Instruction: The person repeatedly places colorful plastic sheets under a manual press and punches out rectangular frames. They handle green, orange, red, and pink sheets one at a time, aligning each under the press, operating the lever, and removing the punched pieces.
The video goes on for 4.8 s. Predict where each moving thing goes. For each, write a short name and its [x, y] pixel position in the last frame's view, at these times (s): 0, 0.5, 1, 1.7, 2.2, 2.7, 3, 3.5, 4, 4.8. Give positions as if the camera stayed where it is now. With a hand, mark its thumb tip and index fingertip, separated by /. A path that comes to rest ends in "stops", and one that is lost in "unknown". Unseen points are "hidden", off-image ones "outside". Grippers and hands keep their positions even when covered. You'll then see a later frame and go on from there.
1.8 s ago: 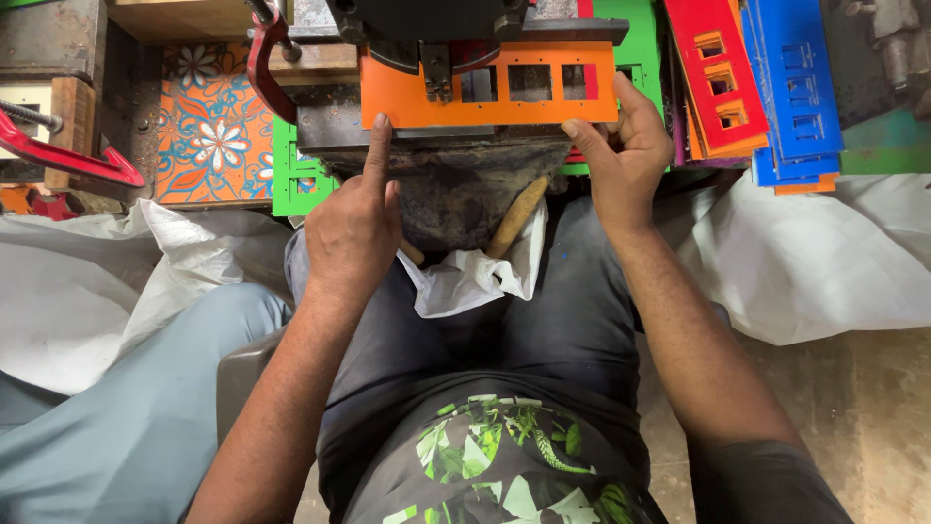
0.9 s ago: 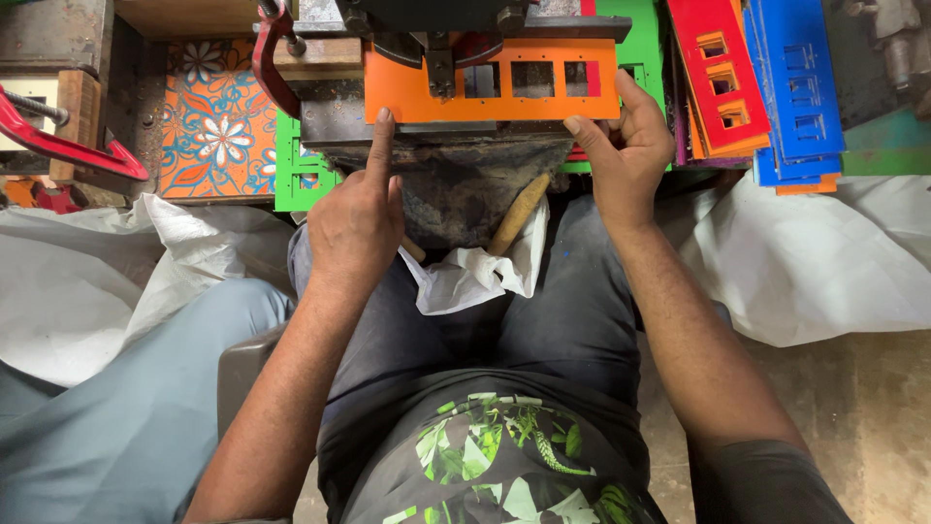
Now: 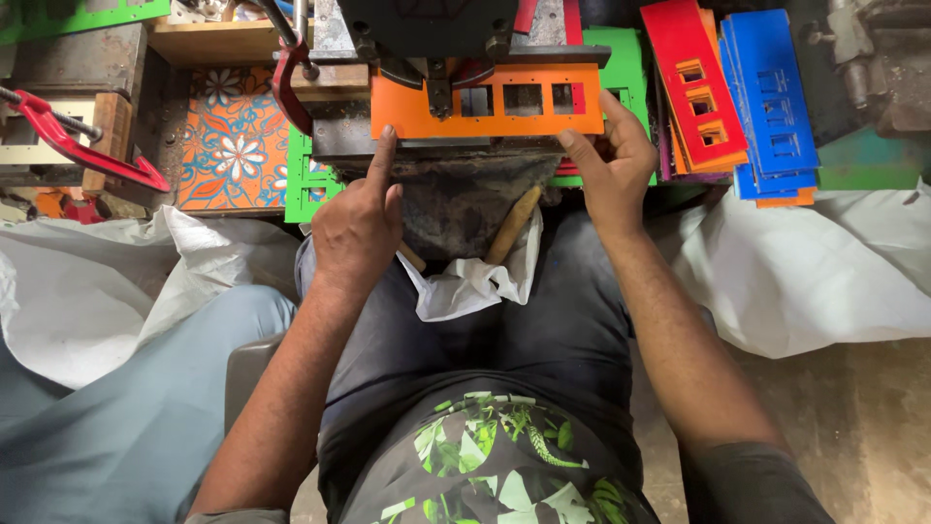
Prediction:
orange plastic sheet with cutouts: [487, 102] [485, 103] [485, 100] [486, 101] [488, 113] [415, 288] [328, 259] [319, 222] [310, 145] [309, 143]
left hand: [399, 193]/[384, 128] [362, 132]/[357, 127] [367, 114]/[369, 117] [368, 113]/[376, 116] [375, 127]/[379, 142] [301, 288]/[308, 286] [313, 280]/[318, 268] [346, 252]/[349, 246] [302, 163]/[293, 165] [321, 172]/[300, 166]
right hand: [568, 132]/[597, 90] [599, 88]/[600, 89] [593, 74]/[604, 63] [589, 76]/[603, 62] [586, 95]/[606, 67] [515, 255]/[507, 241] [415, 295]/[414, 282] [380, 282]/[382, 268] [541, 265]/[547, 246] [687, 152]/[755, 105]

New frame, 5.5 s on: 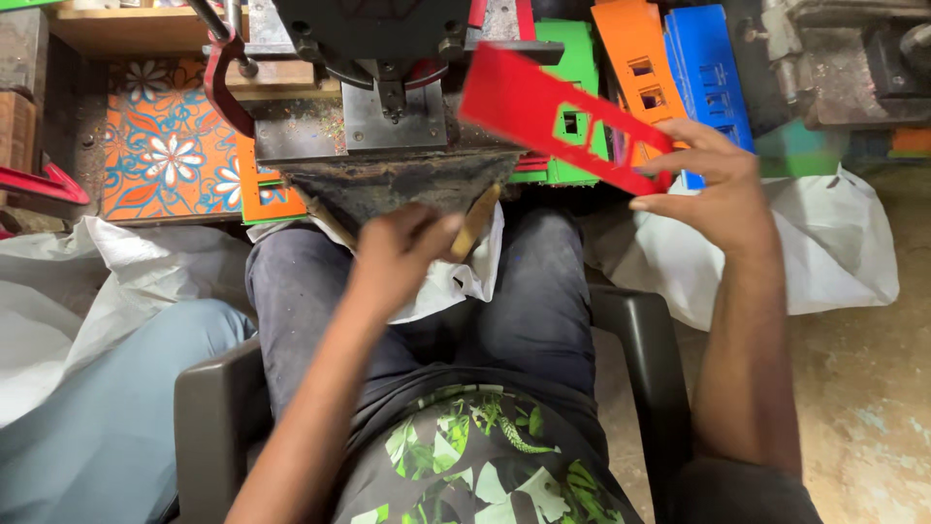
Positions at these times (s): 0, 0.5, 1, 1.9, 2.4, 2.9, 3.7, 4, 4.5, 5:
red plastic sheet with cutouts: [564, 121] [527, 111] [521, 104] [515, 101] [457, 102] [439, 101] stops
left hand: [458, 224]/[449, 234] [470, 127]/[497, 143] [465, 139]/[490, 161] [420, 182]/[405, 131] [359, 176]/[346, 131] [337, 161]/[325, 116] [350, 190]/[334, 132] stops
right hand: [638, 207]/[646, 163] [610, 158]/[614, 123] [598, 135]/[617, 94] [593, 133]/[609, 92] [537, 132]/[558, 92] [517, 131]/[538, 90] [518, 128]/[546, 80] stops

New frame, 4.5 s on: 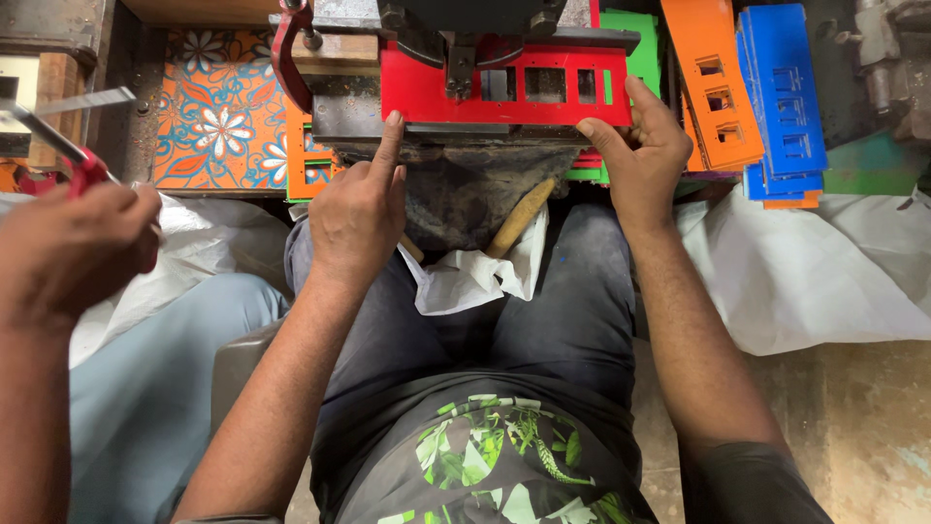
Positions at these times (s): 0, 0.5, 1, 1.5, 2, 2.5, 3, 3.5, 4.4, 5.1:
red plastic sheet with cutouts: [505, 87] [503, 85] [503, 86] [505, 84] [507, 83] [508, 82] [507, 82] [505, 94] [270, 144] [305, 139]
left hand: [400, 173]/[393, 112] [399, 173]/[393, 113] [401, 172]/[393, 111] [400, 168]/[393, 109] [394, 127]/[377, 89] [394, 101]/[383, 80] [390, 105]/[383, 83] [390, 113]/[383, 92] [292, 158]/[299, 165] [293, 139]/[273, 137]
right hand: [585, 120]/[623, 76] [584, 121]/[620, 75] [586, 121]/[620, 76] [586, 118]/[620, 71] [623, 85]/[631, 68] [626, 69]/[635, 44] [621, 71]/[635, 41] [616, 87]/[639, 53] [339, 208]/[333, 215] [695, 175]/[733, 159]

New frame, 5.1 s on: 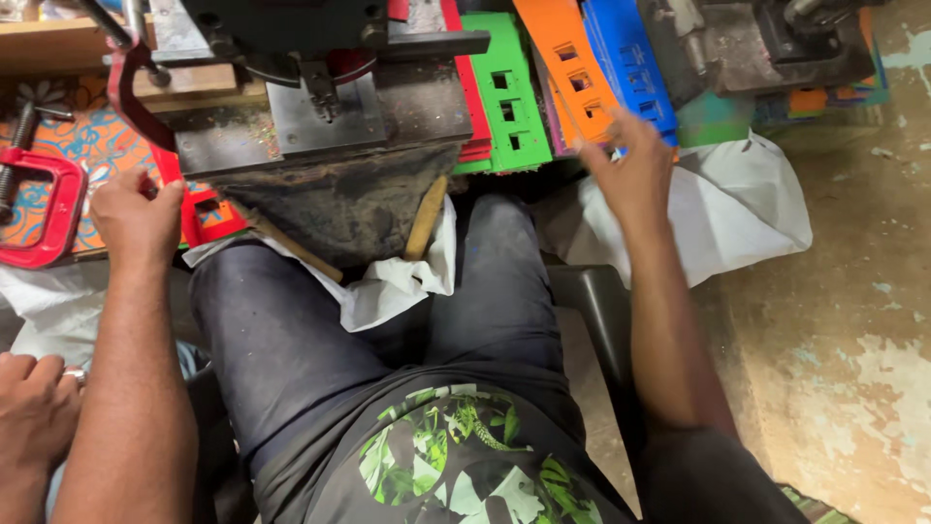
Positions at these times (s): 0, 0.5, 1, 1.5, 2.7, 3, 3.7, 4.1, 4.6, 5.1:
orange plastic sheet with cutouts: [570, 64] [567, 60] [549, 124] [487, 130] [464, 84] [464, 83] [415, 89] [380, 90] stops
left hand: [177, 181]/[153, 182] [130, 198]/[113, 188] [331, 222]/[346, 214] [392, 133]/[413, 142] [388, 188]/[353, 124] [389, 190]/[354, 124] [338, 193]/[302, 128] [294, 192]/[262, 132] [292, 197]/[257, 135] [292, 197]/[255, 135]
right hand: [575, 148]/[603, 129] [568, 120]/[611, 81] [619, 209]/[624, 162] [569, 155]/[567, 123] [536, 106]/[557, 56] [537, 106]/[554, 56] [498, 115]/[512, 63] [462, 116]/[491, 62] stops

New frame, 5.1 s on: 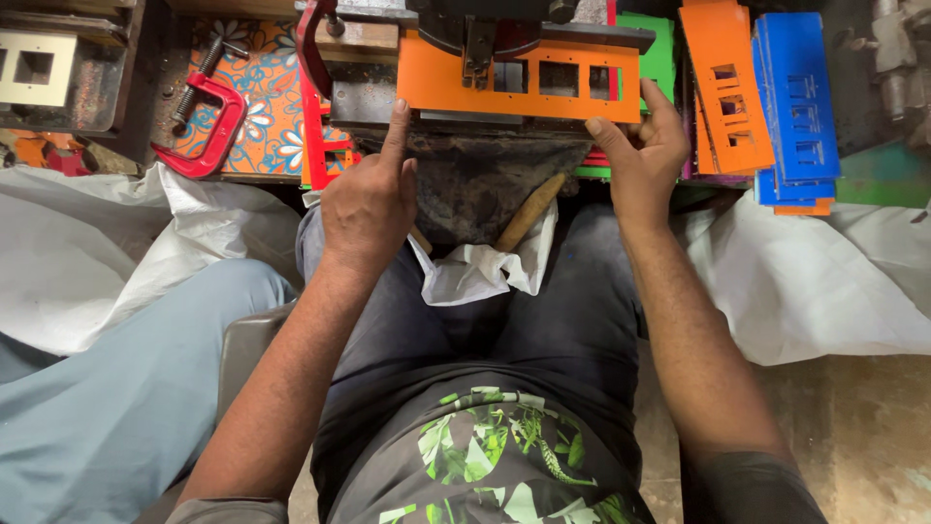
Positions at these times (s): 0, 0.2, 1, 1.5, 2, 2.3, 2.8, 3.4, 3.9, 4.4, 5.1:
orange plastic sheet with cutouts: [519, 79] [519, 79] [521, 78] [521, 78] [521, 78] [521, 74] [522, 72] [522, 71] [524, 75] [523, 76] [349, 221]
right hand: [594, 119]/[639, 75] [592, 121]/[624, 75] [594, 117]/[626, 74] [595, 118]/[628, 75] [593, 118]/[627, 74] [592, 116]/[626, 73] [593, 113]/[622, 69] [641, 78]/[647, 58] [635, 56]/[644, 46] [631, 55]/[643, 42] [431, 272]/[428, 274]

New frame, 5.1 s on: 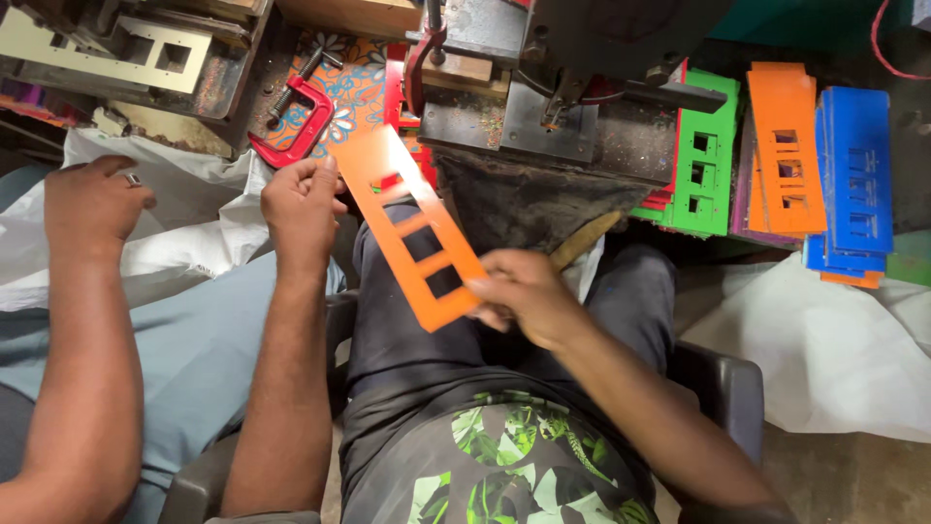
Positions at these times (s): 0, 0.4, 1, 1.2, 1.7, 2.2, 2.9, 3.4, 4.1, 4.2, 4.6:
orange plastic sheet with cutouts: [410, 227] [385, 133] [381, 116] [376, 120] [373, 119] [375, 118] [375, 123] [379, 131] [381, 132] [380, 129] [392, 115]
stack of orange plastic sheets: [787, 147] [787, 147] [787, 147] [787, 147] [787, 147] [786, 148] [783, 150] [791, 143] [705, 153] stops
left hand: [332, 158]/[339, 168] [373, 140]/[378, 143] [407, 134]/[369, 115] [401, 131]/[372, 113] [410, 133]/[391, 118] [412, 129]/[392, 105] [401, 126]/[358, 106] [408, 124]/[372, 118] [411, 125]/[377, 120] [411, 144]/[378, 125] [415, 154]/[377, 116]
right hand: [476, 284]/[472, 285] [408, 225]/[409, 212] [736, 233]/[757, 245] [801, 218]/[859, 199] [823, 231]/[859, 225] [734, 206]/[819, 193] [739, 197]/[822, 173] [746, 198]/[835, 158] [735, 177]/[774, 176] [744, 181]/[785, 186] [759, 185]/[772, 191]

